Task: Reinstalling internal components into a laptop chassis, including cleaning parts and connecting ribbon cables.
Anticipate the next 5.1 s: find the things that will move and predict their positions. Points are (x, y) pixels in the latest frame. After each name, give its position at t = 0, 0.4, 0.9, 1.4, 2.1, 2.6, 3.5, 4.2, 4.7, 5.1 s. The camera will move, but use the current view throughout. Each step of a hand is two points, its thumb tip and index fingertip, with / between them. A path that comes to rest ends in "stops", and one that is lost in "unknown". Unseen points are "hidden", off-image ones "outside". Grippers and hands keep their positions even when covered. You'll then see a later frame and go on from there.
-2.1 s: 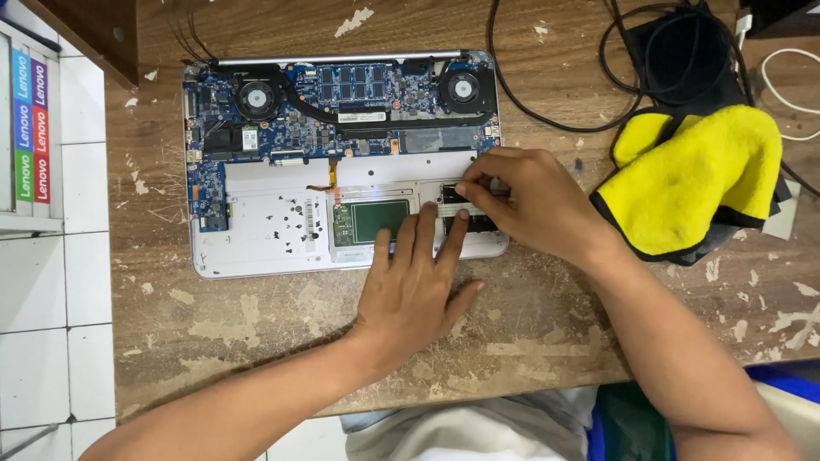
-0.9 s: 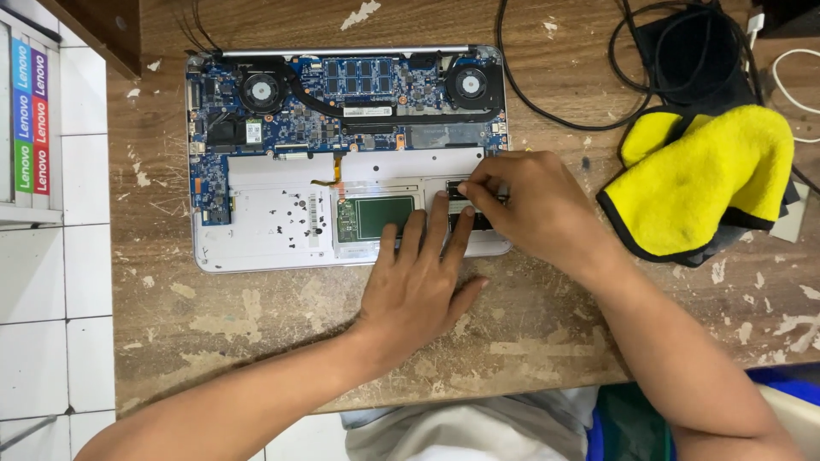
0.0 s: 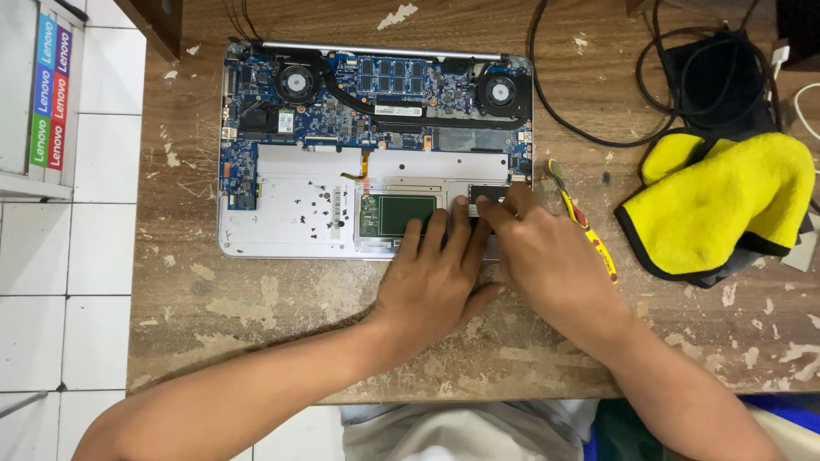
black tweezers: hidden hidden hidden hidden hidden (483, 134) (619, 179) (576, 178) (573, 178) (569, 180)
white ribbon cable: (477, 210) (474, 210) (486, 205) (498, 199) (445, 220) (501, 206) (483, 209) (477, 208) (487, 205) (489, 204)
left hand: (502, 287)/(483, 222) (496, 285)/(479, 222) (496, 287)/(471, 215) (494, 286)/(474, 204) (495, 278)/(463, 224) (495, 279)/(475, 204) (498, 269)/(466, 204) (464, 216)/(459, 204) (468, 198)/(457, 199) (453, 205)/(454, 194)
right hand: (509, 241)/(486, 220) (492, 247)/(482, 236) (500, 250)/(492, 248) (498, 286)/(493, 274) (484, 209)/(448, 225) (467, 140)/(471, 143) (602, 174)/(589, 144) (581, 188)/(587, 183) (580, 196)/(585, 178) (574, 200)/(577, 178)

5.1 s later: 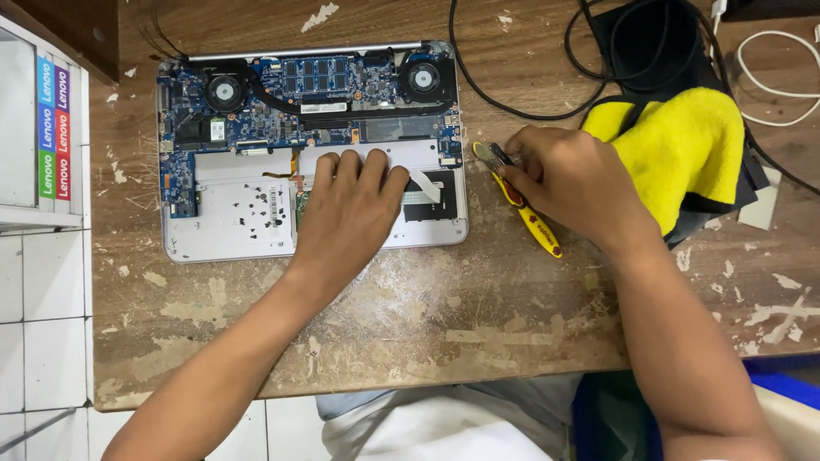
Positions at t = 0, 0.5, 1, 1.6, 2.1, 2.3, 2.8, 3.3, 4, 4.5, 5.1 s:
yellow toothbrush: (520, 205) (514, 207) (512, 187) (488, 194) (491, 184) (503, 166) (500, 170) (494, 193) (505, 179) (503, 188) (499, 194)
white ribbon cable: (424, 190) (420, 188) (415, 189) (406, 197) (425, 199) (425, 203) (423, 211) hidden hidden hidden hidden
left hand: (389, 194)/(389, 183) (390, 192)/(390, 188) (396, 184)/(388, 182) (410, 214)/(418, 162) (445, 236)/(434, 173) (445, 237)/(429, 191) (440, 234)/(427, 202) (443, 241)/(433, 200) stops
right hand: (512, 177)/(513, 155) (511, 178)/(519, 179) (497, 181)/(501, 177) (481, 206)/(467, 195) (487, 194)/(479, 188) (491, 166)/(500, 170) (479, 169)/(490, 173) (475, 190)/(497, 196) (483, 175)/(495, 188) (481, 188)/(497, 198) (475, 195)/(494, 203)

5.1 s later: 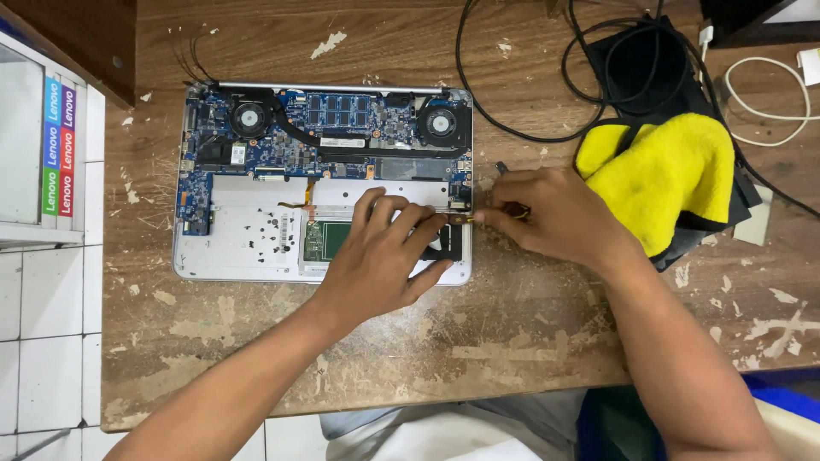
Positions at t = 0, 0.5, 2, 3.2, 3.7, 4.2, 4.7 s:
open silver laptop chassis: (325, 183) (325, 183) (303, 185) (312, 182) stops
yellow toothbrush: (502, 215) (506, 205) (503, 187) (503, 202) (499, 202) (494, 196) (501, 190)
left hand: (446, 262)/(443, 222) (448, 262)/(442, 224) (471, 270)/(461, 226) (469, 268)/(463, 230) (465, 267)/(462, 229) (458, 273)/(458, 235) (453, 278)/(454, 245)
right hand: (479, 215)/(497, 222) (481, 203)/(498, 206) (482, 188)/(474, 181) (484, 202)/(482, 199) (479, 202)/(480, 199) (475, 196)/(476, 197) (483, 188)/(486, 185)

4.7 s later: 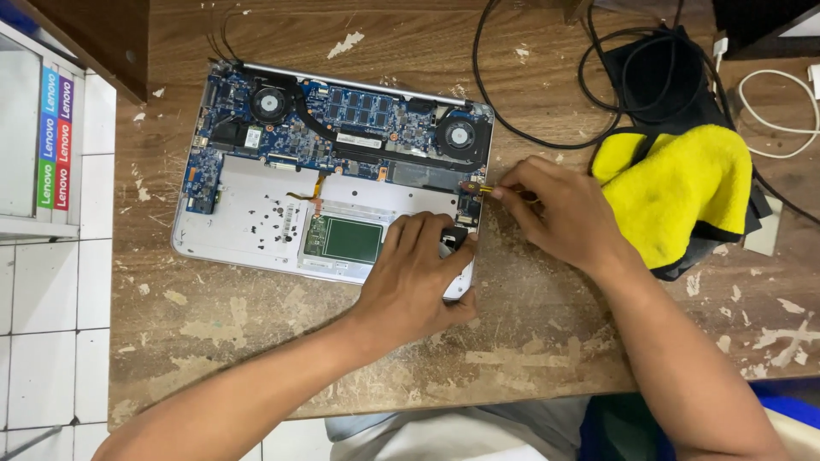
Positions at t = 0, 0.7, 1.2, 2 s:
yellow toothbrush: (518, 196) (514, 213) (529, 201) (529, 205)
left hand: (468, 283)/(470, 250) (462, 301)/(472, 259) (442, 308)/(458, 268) (416, 307)/(436, 276)
right hand: (499, 193)/(502, 190) (495, 210)/(493, 208) (499, 205)/(500, 175) (505, 208)/(500, 179)

